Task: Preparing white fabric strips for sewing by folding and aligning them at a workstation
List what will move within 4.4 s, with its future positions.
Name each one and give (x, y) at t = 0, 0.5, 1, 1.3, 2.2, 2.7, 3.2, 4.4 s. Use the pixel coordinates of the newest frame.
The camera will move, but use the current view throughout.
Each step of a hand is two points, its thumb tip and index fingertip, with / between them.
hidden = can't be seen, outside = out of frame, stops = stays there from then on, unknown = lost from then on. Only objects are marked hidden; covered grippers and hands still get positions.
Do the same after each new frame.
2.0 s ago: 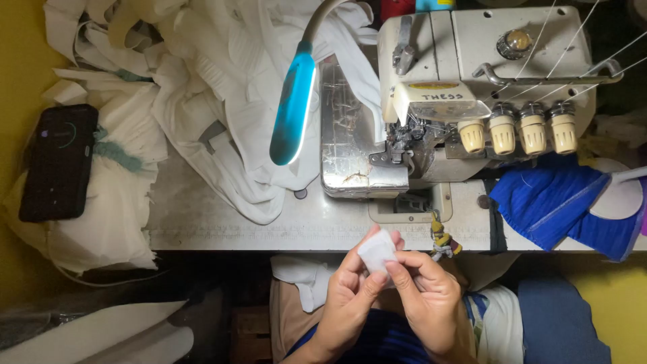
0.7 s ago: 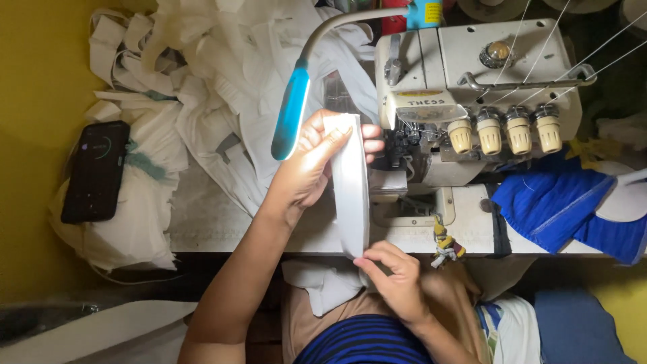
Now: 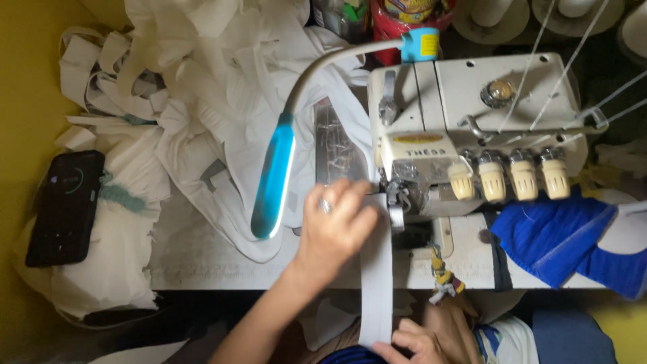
white ribbed fabric piece with strap: (376, 273) (390, 268) (388, 255) (383, 237) (386, 260) (388, 272) (386, 265) (380, 255)
left hand: (366, 200)/(365, 216) (394, 245)/(392, 210) (384, 204)/(379, 171) (373, 172)/(366, 145) (358, 308)/(356, 282) (377, 322)/(376, 318) (360, 341)/(370, 321) (353, 296)/(348, 275)

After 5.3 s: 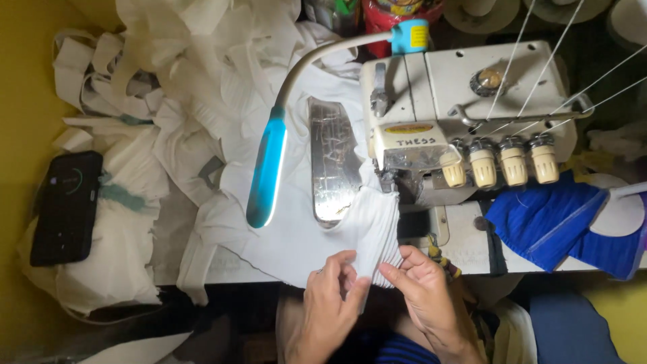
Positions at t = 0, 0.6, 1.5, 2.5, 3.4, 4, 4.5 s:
white ribbed fabric piece with strap: (364, 238) (366, 244) (356, 214) (327, 177) (343, 202) (346, 196) (345, 184)
left hand: (360, 276)/(354, 257) (380, 294)/(397, 283) (383, 257)/(389, 242) (358, 199)/(334, 164) (366, 257)/(364, 258) (314, 109)/(313, 112) unknown
right hand: (382, 268)/(387, 252) (395, 282)/(393, 264) (401, 247)/(397, 259) (387, 221)/(356, 213) (419, 257)/(363, 235) (372, 252)/(374, 243) (498, 352)/(501, 344)

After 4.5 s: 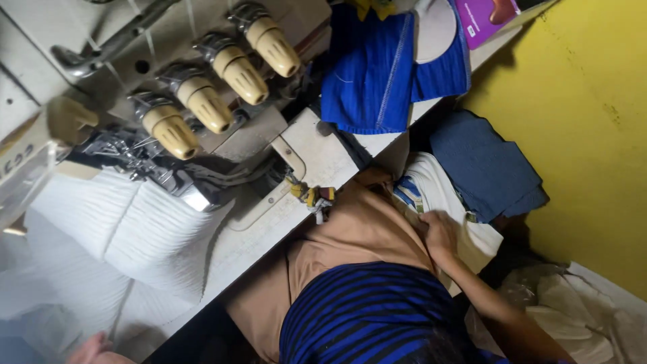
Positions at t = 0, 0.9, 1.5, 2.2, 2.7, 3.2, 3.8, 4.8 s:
white ribbed fabric piece with strap: (450, 202) (181, 278) (171, 332) (169, 334) (161, 341) outside outside outside
white ribbed fabric piece with strap: hidden (351, 248) (351, 248) (351, 248) (351, 248) (351, 248) (351, 248) (311, 256)
green thread snips: hidden hidden hidden hidden (432, 159) (372, 201) (254, 283) (393, 112)
right hand: (423, 223)/(422, 215) (435, 213)/(425, 200) (342, 148)/(337, 144) (370, 196)/(363, 206) (466, 152)/(471, 145) unknown

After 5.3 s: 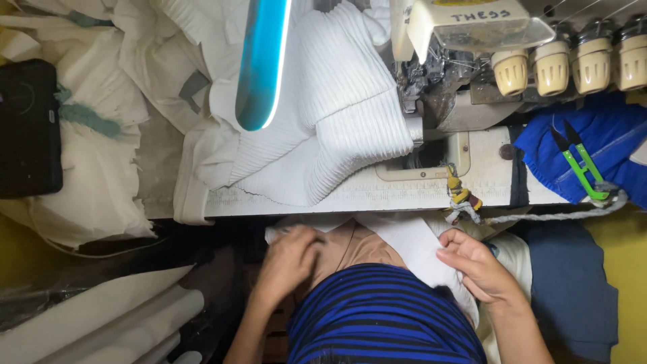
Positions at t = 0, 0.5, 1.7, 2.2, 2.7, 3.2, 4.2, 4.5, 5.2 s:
white ribbed fabric piece with strap: (293, 227) (293, 227) (293, 227) (293, 227) (293, 227) (293, 227) (318, 320) (311, 226) (408, 144)
white ribbed fabric piece with strap: (425, 253) (447, 256) (408, 260) (327, 168) (319, 120) (375, 289) (389, 271) stops
left hand: (317, 250)/(325, 242) (426, 327)/(452, 271) (352, 229)/(420, 237) (8, 247)/(5, 189) outside (272, 304)/(263, 297) (321, 331)/(330, 319) (197, 208)/(203, 209) (409, 114)/(417, 107)
right hand: (437, 254)/(437, 242) (508, 277)/(501, 250) (426, 224)/(404, 218) (534, 152)/(526, 144) (501, 130)/(493, 116) (527, 280)/(526, 274) (348, 354)/(316, 316) (425, 212)/(412, 206) (429, 124)/(418, 134)

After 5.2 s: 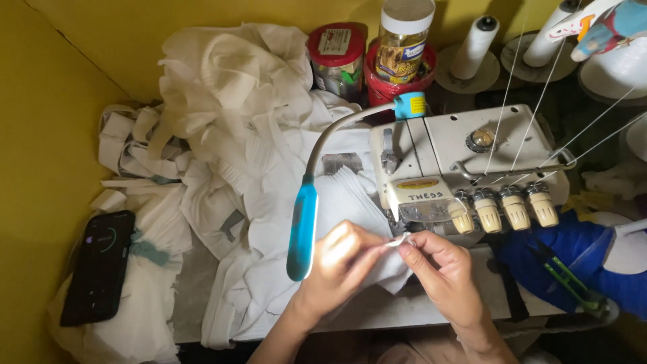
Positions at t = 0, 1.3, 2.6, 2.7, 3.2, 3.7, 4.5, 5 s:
white ribbed fabric piece with strap: (387, 265) (359, 242) (351, 212) (356, 214) (359, 216) (365, 236) (371, 242) (372, 235)
left hand: (381, 248)/(386, 243) (353, 238)/(363, 226) (381, 256)/(385, 234) (386, 260)/(392, 241) (395, 255)/(399, 237) (406, 290)/(408, 282) (417, 299)/(408, 300) (413, 279)/(392, 265)
right hand: (402, 249)/(397, 255) (382, 219)/(383, 231) (386, 263)/(397, 238) (397, 256)/(399, 251) (404, 287)/(411, 271) (425, 291)/(403, 279) (422, 313)/(407, 294) (422, 304)/(410, 305)

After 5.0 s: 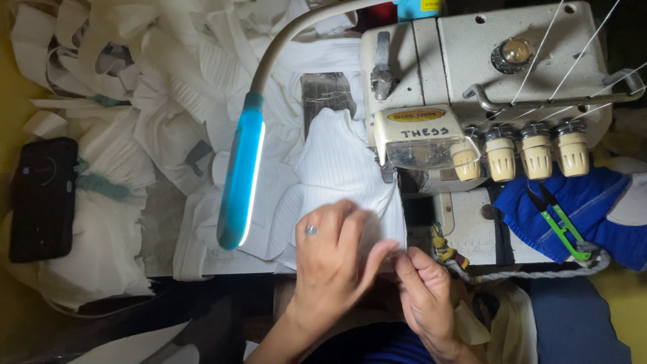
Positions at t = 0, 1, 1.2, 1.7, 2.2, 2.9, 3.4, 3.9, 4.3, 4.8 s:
white ribbed fabric piece with strap: (346, 182) (345, 200) (343, 200) (335, 183) (333, 170) (324, 157) (313, 129) (312, 166) (319, 197) (316, 197)
left hand: (388, 239)/(365, 221) (383, 275)/(389, 270) (384, 272)/(390, 269) (371, 233)/(387, 223) (361, 207)/(364, 204) (355, 233)/(373, 209) (345, 192)/(364, 167) (367, 188)/(350, 189) (386, 242)/(381, 189) (391, 231)/(393, 174)
right hand: (398, 258)/(385, 258) (401, 255)/(392, 274) (403, 257)/(395, 277) (386, 261)/(389, 280) (385, 248)/(377, 259) (390, 203)/(382, 221) (400, 198)/(394, 239) (354, 246)/(353, 251) (386, 288)/(378, 255) (385, 284)/(386, 249)

